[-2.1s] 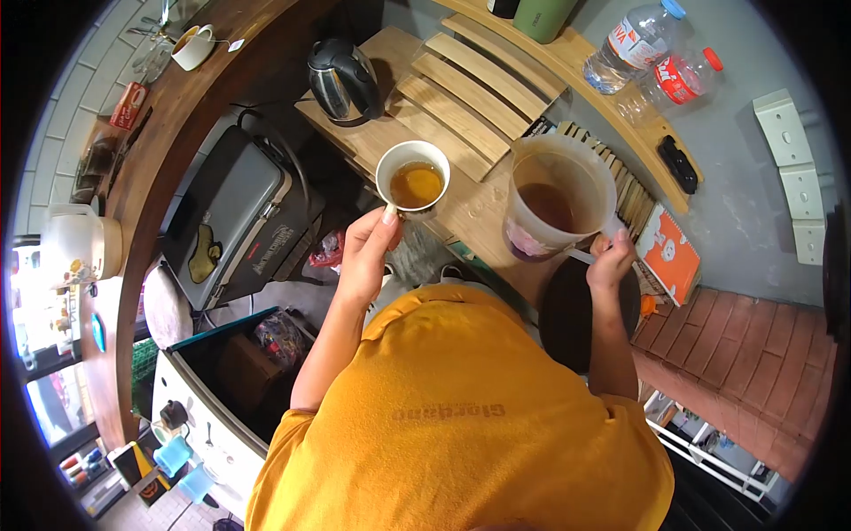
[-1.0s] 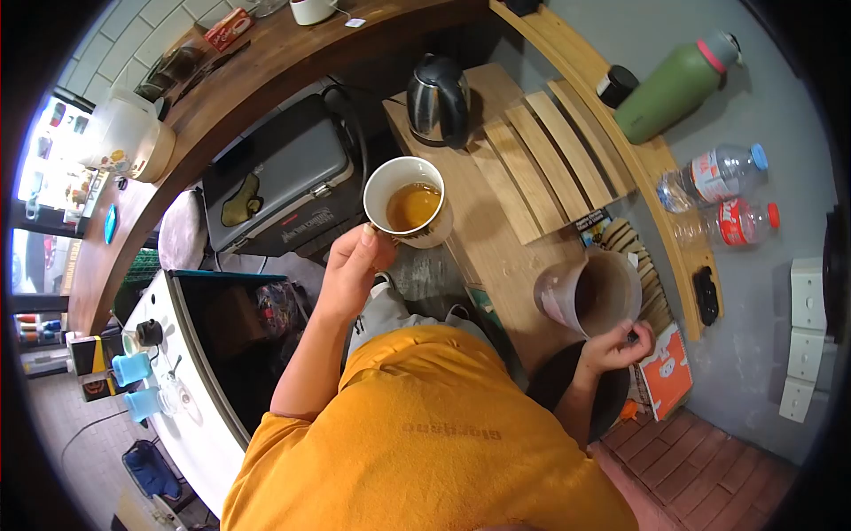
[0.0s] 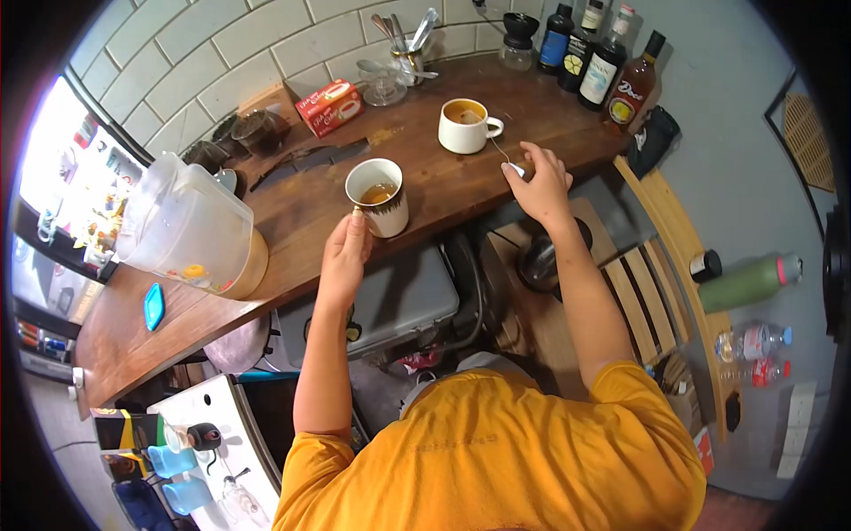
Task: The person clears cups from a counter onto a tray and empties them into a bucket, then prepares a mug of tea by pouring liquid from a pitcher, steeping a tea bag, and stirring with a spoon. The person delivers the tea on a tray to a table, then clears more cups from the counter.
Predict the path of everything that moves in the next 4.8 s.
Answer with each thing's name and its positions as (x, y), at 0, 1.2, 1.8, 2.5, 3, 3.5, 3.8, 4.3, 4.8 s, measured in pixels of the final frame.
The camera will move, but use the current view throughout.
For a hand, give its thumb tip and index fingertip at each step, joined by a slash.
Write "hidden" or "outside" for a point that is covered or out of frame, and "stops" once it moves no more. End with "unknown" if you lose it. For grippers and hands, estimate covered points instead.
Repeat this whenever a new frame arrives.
white mug with gold handle: (379, 198) (374, 181) stops
tea bag with string and tag: (465, 114) (443, 94) (365, 162) (368, 175) (373, 170) (372, 172) (362, 168) (371, 169) (371, 174)
left hand: (356, 212)/(367, 238) (370, 207)/(369, 215) (375, 215)/(369, 219) (363, 209)/(366, 208) stops
right hand: (506, 167)/(520, 150) (432, 50)/(415, 46) (350, 111)/(342, 110) (397, 176)/(409, 190) (381, 141)/(378, 146) (369, 146)/(365, 153) (360, 116)/(350, 126) (365, 133)/(355, 138) (368, 141)/(356, 149)

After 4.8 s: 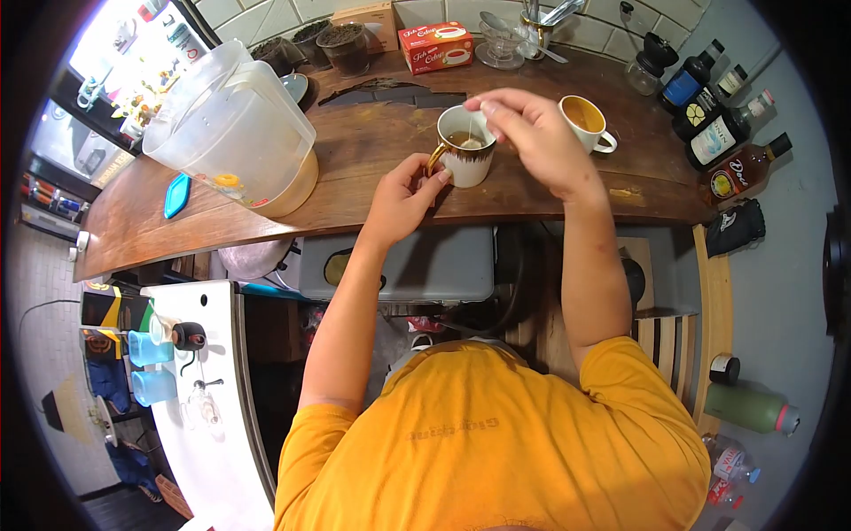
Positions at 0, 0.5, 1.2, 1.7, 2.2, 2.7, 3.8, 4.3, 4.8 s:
tea bag with string and tag: (471, 142) (467, 143) (465, 138) (463, 133) (462, 132) (459, 128) (468, 142) (462, 107) (468, 105)
right hand: (487, 107)/(467, 109) (484, 103)/(466, 113) (487, 71)/(469, 76) (513, 60)/(480, 57) (510, 57)/(478, 52) (500, 61)/(470, 53) (488, 84)/(462, 83) outside/(466, 9) (499, 1)/(466, 9)

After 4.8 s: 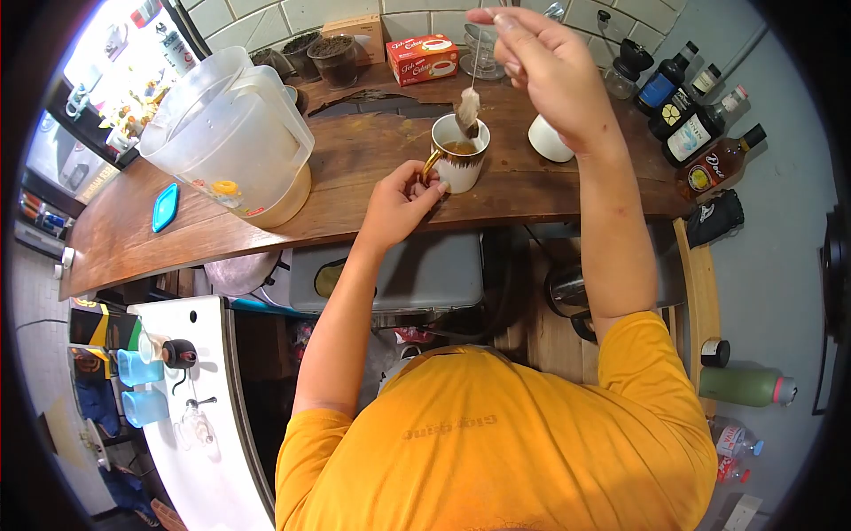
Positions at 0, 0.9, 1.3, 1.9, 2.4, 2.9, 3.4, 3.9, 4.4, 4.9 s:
white mug with gold handle: (460, 154) (460, 155) (459, 155) (458, 152) (457, 152) (458, 153) (406, 188) (263, 439) outside (219, 522)
tea bag with string and tag: (468, 112) (472, 121) (464, 123) (548, 77) (569, 123) (571, 126) hidden hidden hidden hidden
left hand: (443, 188)/(437, 184) (443, 186)/(435, 185) (444, 187)/(436, 184) (444, 187)/(436, 183) (445, 185)/(437, 182) (440, 159)/(442, 180) (382, 212)/(393, 244) (270, 464)/(294, 464) outside outside
right hand: (501, 17)/(469, 24) (500, 36)/(468, 36) (493, 42)/(464, 37) (598, 3)/(570, 3) (603, 91)/(589, 88) (592, 187)/(606, 178) (560, 194)/(564, 183) (309, 326)/(307, 319) (217, 420)/(213, 405) (212, 402)/(217, 392)

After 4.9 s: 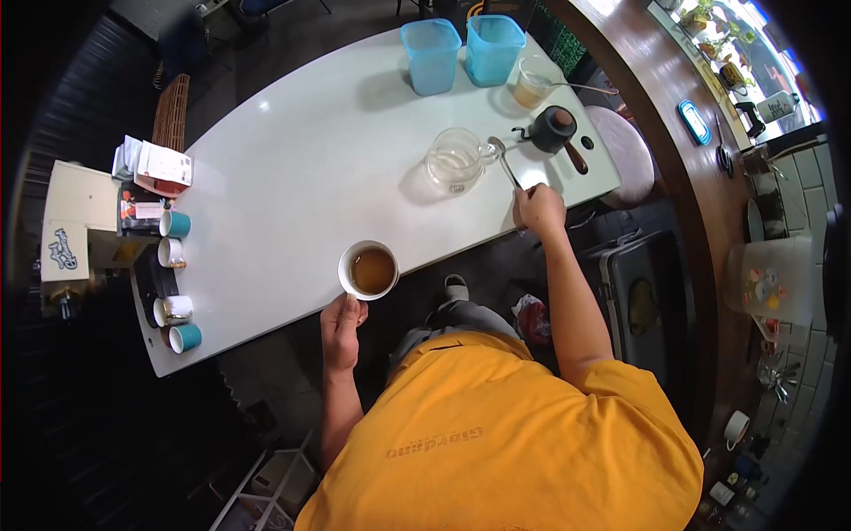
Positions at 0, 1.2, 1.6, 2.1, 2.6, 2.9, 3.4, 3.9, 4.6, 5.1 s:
white mug with gold handle: (368, 271) (381, 205) stops
metal spoon: (507, 165) (384, 194) (378, 197) (370, 198) (374, 201) (384, 202) (395, 191) stops
left hand: (350, 296)/(364, 314) (362, 222)/(369, 242) (359, 220)/(368, 241) (357, 219)/(370, 238) (349, 222)/(362, 229) (340, 232)/(356, 232) (321, 238)/(341, 239) (322, 232)/(343, 238) (328, 233)/(346, 238) (331, 234)/(346, 239)
right hand: (518, 192)/(529, 196) (393, 196)/(389, 188) (381, 198)/(376, 191) (373, 197)/(370, 191) (379, 204)/(373, 199) (381, 202)/(376, 197) (415, 208)/(424, 176) (551, 307)/(526, 294) (547, 286)/(527, 278) (497, 246)/(499, 243)

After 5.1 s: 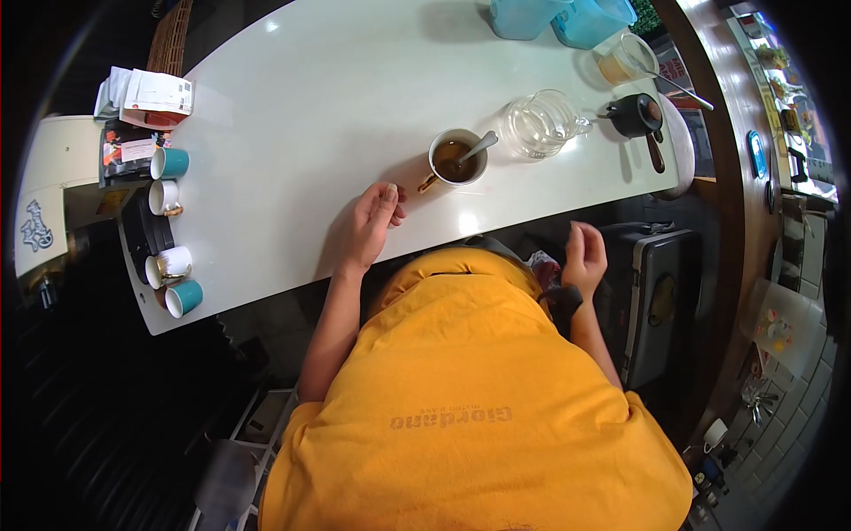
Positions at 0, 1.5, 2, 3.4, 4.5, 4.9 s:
metal spoon: (477, 147) (453, 146) (454, 148) (487, 178) (599, 143) (590, 137)
left hand: (391, 189)/(403, 195) (407, 195)/(410, 189) (416, 194)/(416, 190) (412, 187)/(413, 184) (423, 173)/(438, 183) (436, 167)/(444, 183)
right hand: (572, 230)/(574, 226) (460, 154)/(464, 151) (460, 157)/(463, 152) (512, 224)/(510, 213) (622, 172)/(617, 167) (608, 173)/(609, 171)

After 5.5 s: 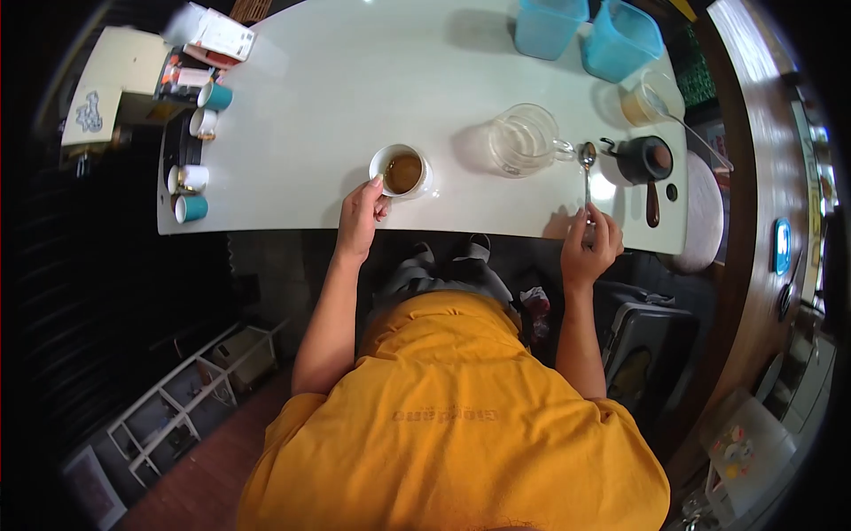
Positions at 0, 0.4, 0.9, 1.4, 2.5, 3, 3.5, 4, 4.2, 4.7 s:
white mug with gold handle: (400, 173) (325, 217) (254, 297) (228, 365) (321, 474) (322, 467) (329, 458) (328, 454) (319, 447) (261, 436)
round dark serving tray: hidden hidden hidden (329, 453) (329, 453) (329, 453) (329, 453) (329, 448) (323, 444) (272, 437)
left hand: (376, 178)/(378, 204) (303, 229)/(315, 249) (240, 312)/(257, 316) (225, 380)/(235, 374) (329, 489)/(336, 480) (331, 483)/(332, 469) (346, 475)/(358, 484) (352, 480)/(360, 478) (347, 480)/(351, 477) (284, 477)/(289, 471)
right hand: (583, 214)/(591, 205) (442, 224)/(436, 213) (261, 312)/(241, 284) (230, 363)/(211, 357) (321, 473)/(311, 480) (319, 466)/(311, 471) (299, 437)/(294, 422) (294, 431)/(296, 424) (287, 421)/(287, 410) (240, 405)/(243, 401)

